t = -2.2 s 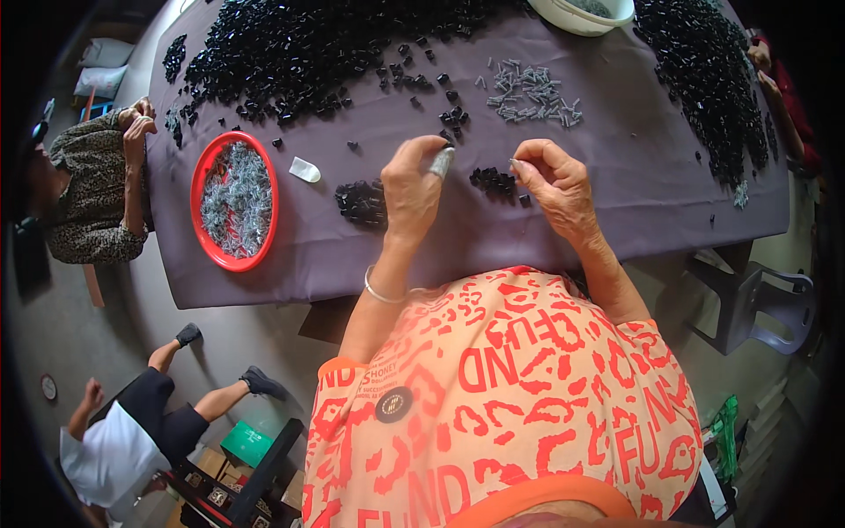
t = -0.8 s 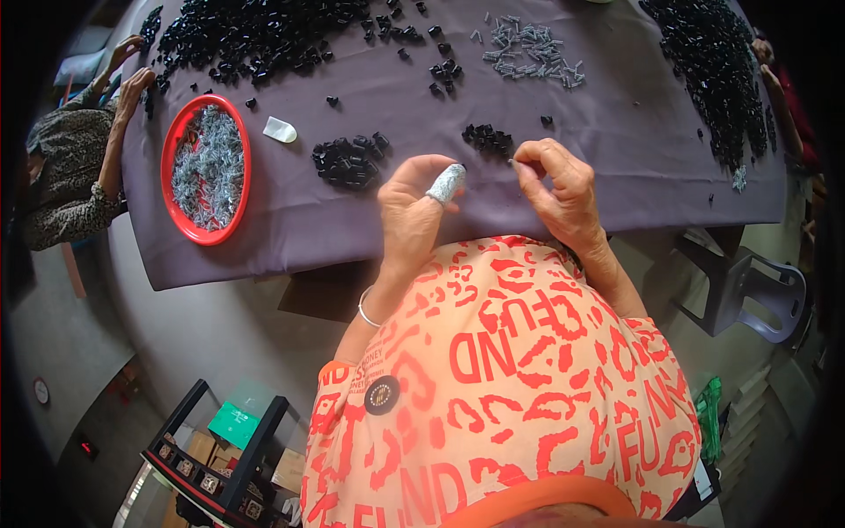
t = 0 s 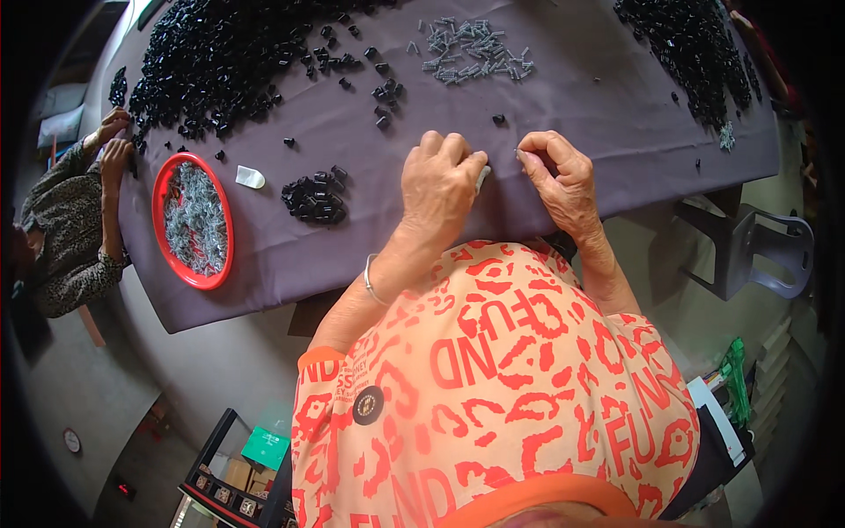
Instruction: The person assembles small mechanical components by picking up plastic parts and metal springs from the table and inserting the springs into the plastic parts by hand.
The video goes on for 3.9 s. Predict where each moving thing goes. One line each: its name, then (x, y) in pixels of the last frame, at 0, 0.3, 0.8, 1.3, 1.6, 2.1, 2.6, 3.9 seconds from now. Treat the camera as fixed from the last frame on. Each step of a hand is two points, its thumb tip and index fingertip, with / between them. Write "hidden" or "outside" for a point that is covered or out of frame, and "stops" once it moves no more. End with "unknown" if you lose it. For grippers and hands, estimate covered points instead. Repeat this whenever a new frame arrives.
small black plastic part: hidden (486, 170) (438, 183) (443, 195) (443, 198) (445, 199) (440, 197) (413, 197)
small metal spring: (518, 154) (515, 155) (462, 178) (448, 194) (447, 199) (447, 201) (445, 197) (421, 196)
left hand: (472, 174)/(476, 165) (472, 179)/(481, 161) (419, 187)/(424, 174) (430, 203)/(433, 192) (431, 204)/(434, 198) (436, 206)/(438, 200) (431, 204)/(433, 197) (393, 204)/(400, 195)
right hand: (523, 153)/(523, 149) (519, 155)/(519, 149) (470, 177)/(469, 171) (459, 192)/(456, 188) (459, 198)/(454, 194) (460, 199)/(453, 197) (456, 201)/(449, 195) (431, 140)/(419, 129)

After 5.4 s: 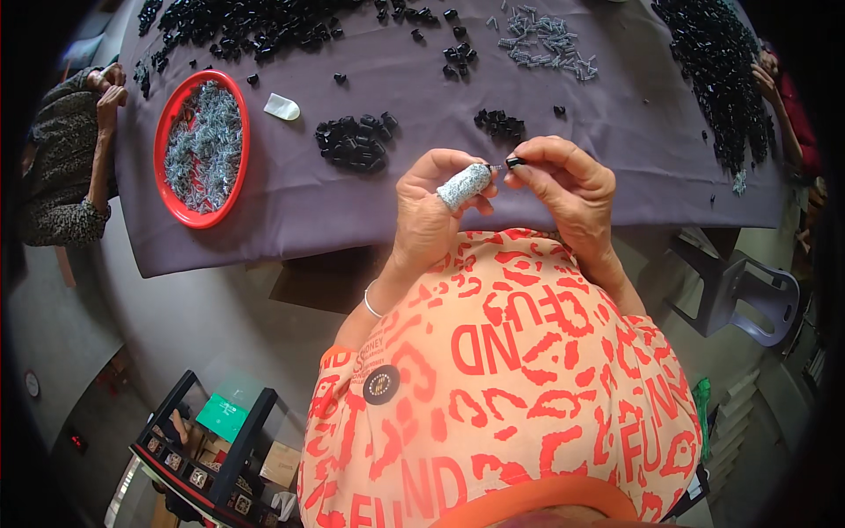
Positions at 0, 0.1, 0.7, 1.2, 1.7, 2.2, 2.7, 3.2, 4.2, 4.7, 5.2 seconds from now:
small black plastic part: (515, 162) (509, 167) (500, 170) (490, 162) (488, 163) hidden hidden hidden hidden hidden hidden
left hand: (471, 172)/(472, 162) (473, 173)/(474, 163) (477, 177)/(482, 166) (470, 168)/(474, 158) (471, 178)/(474, 154) (490, 163)/(483, 163) (478, 172)/(470, 169) (424, 152)/(420, 140) (447, 86)/(443, 76) (443, 135)/(439, 123) (464, 96)/(465, 80)
right hand: (522, 172)/(517, 150) (517, 176)/(516, 157) (512, 177)/(506, 162) (494, 174)/(495, 161) (495, 167)/(488, 152) (495, 175)/(495, 149) (488, 180)/(485, 155) (556, 111)/(558, 102) (543, 102)/(542, 92) (538, 93)/(540, 85) (539, 74)/(539, 65)

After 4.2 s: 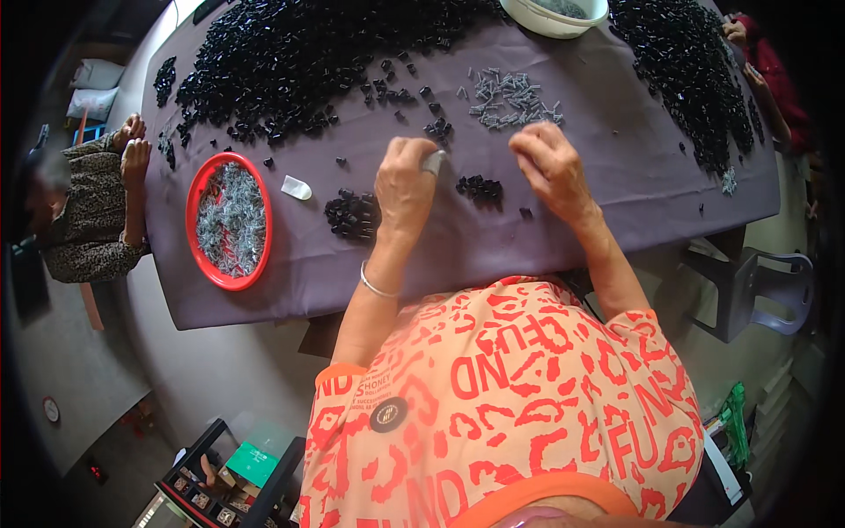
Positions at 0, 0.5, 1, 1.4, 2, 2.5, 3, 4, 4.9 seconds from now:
small black plastic part: (526, 213) (526, 213) (526, 213) (526, 213) (503, 212) (483, 211) (473, 213) (468, 232) (452, 226)
small metal spring: hidden hidden hidden hidden (539, 173) (523, 184) (498, 205) (480, 230) (476, 221)
left hand: (433, 155)/(428, 147) (434, 201)/(430, 190) (448, 162)/(446, 149) (418, 171)/(414, 157) (517, 238)/(519, 226) (477, 222)/(477, 211) (461, 218)/(468, 206) (474, 237)/(473, 232) (459, 229)/(460, 222)
right hand: (517, 156)/(514, 148) (514, 147)/(514, 140) (511, 129)/(509, 122) (507, 135)/(506, 130) (542, 176)/(541, 169) (527, 184)/(530, 181) (506, 206)/(507, 200) (487, 231)/(489, 227) (477, 145)/(470, 136)

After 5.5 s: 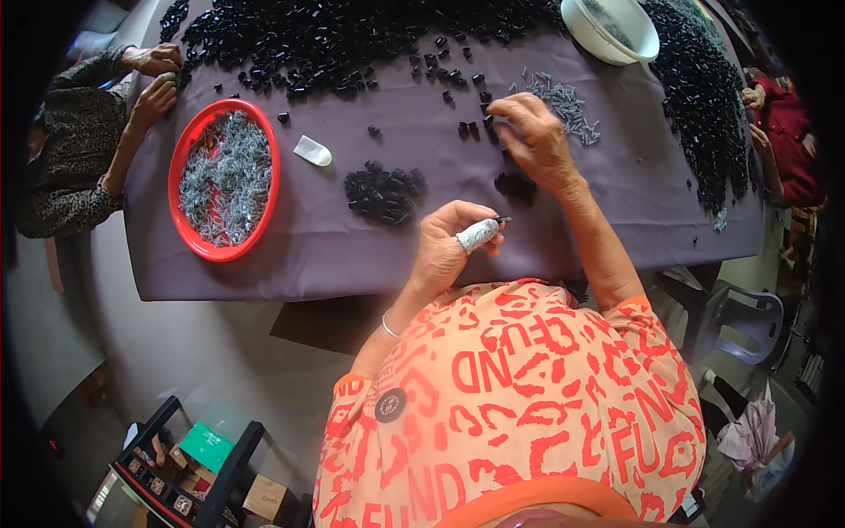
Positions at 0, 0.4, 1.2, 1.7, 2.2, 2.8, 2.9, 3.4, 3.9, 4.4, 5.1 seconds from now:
small black plastic part: hidden hidden (529, 143) (541, 182) (532, 218) (530, 223) (529, 224) (521, 228) (517, 228) (503, 229) hidden
left hand: (489, 225)/(489, 218) (489, 227)/(488, 219) (485, 223)/(485, 215) (489, 221)/(490, 214) (500, 231)/(499, 221) (504, 240)/(502, 226) (505, 241)/(503, 226) (510, 243)/(505, 230) (505, 244)/(506, 230) (492, 234)/(495, 224) (498, 227)/(497, 227)
right hand: (500, 125)/(490, 110) (501, 98)/(496, 88) (533, 150)/(529, 132) (542, 181)/(537, 170) (534, 225)/(533, 211) (534, 230)/(535, 218) (535, 231)/(535, 219) (528, 234)/(526, 221) (524, 236)/(522, 225) (513, 231)/(508, 223) (507, 237)/(494, 204)

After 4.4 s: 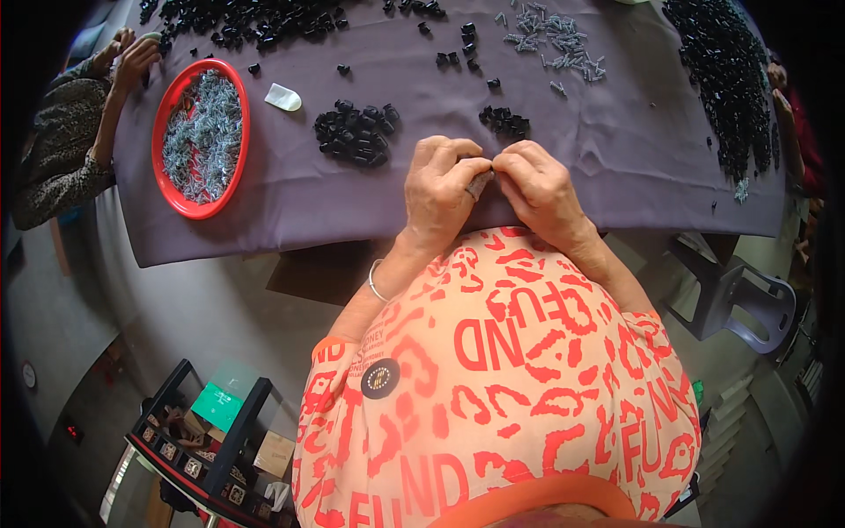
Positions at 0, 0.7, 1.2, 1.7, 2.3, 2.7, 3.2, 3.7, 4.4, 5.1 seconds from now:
small metal spring: hidden hidden hidden hidden (527, 83) (525, 81) (527, 103) hidden hidden hidden
left hand: (482, 174)/(485, 163) (489, 167)/(489, 168) (471, 185)/(468, 167) (475, 177)/(478, 166) (393, 123)/(388, 105) (461, 125)/(462, 110) (473, 94)/(474, 79) (488, 86)/(492, 75) (489, 75)/(495, 65) (478, 78)/(473, 71)
right hand: (506, 172)/(499, 162) (500, 179)/(481, 140) (441, 211)/(424, 159) (495, 158)/(496, 127) (561, 87)/(562, 80) (528, 89)/(534, 82) (534, 108)/(537, 99) (527, 110)/(528, 100) (551, 109)/(549, 98) (550, 104)/(551, 99)

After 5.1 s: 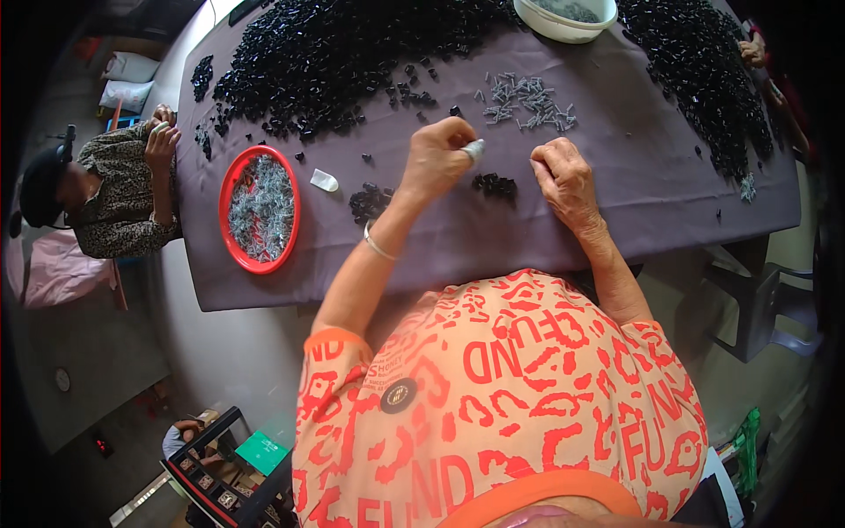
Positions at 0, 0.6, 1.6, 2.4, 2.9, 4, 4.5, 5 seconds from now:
small metal spring: hidden (485, 190) (480, 205) (483, 212) (478, 210) (478, 204) (483, 209) hidden
small black plastic part: hidden (482, 187) (478, 204) (478, 212) (472, 209) (472, 206) (477, 210) (480, 213)
small black plastic part: hidden hidden hidden hidden (486, 146) (497, 194) (495, 205) (489, 210)
left hand: (472, 150)/(468, 144) (465, 194)/(470, 183) (470, 208)/(474, 201) (465, 215)/(469, 209) (456, 213)/(462, 207) (459, 208)/(462, 201) (466, 213)/(464, 205) (475, 221)/(468, 210)
right hand: (535, 159)/(534, 155) (497, 192)/(495, 184) (486, 207)/(484, 202) (448, 119)/(442, 111) (489, 147)/(480, 134) (502, 201)/(496, 186) (501, 213)/(497, 200) (497, 220)/(491, 206)

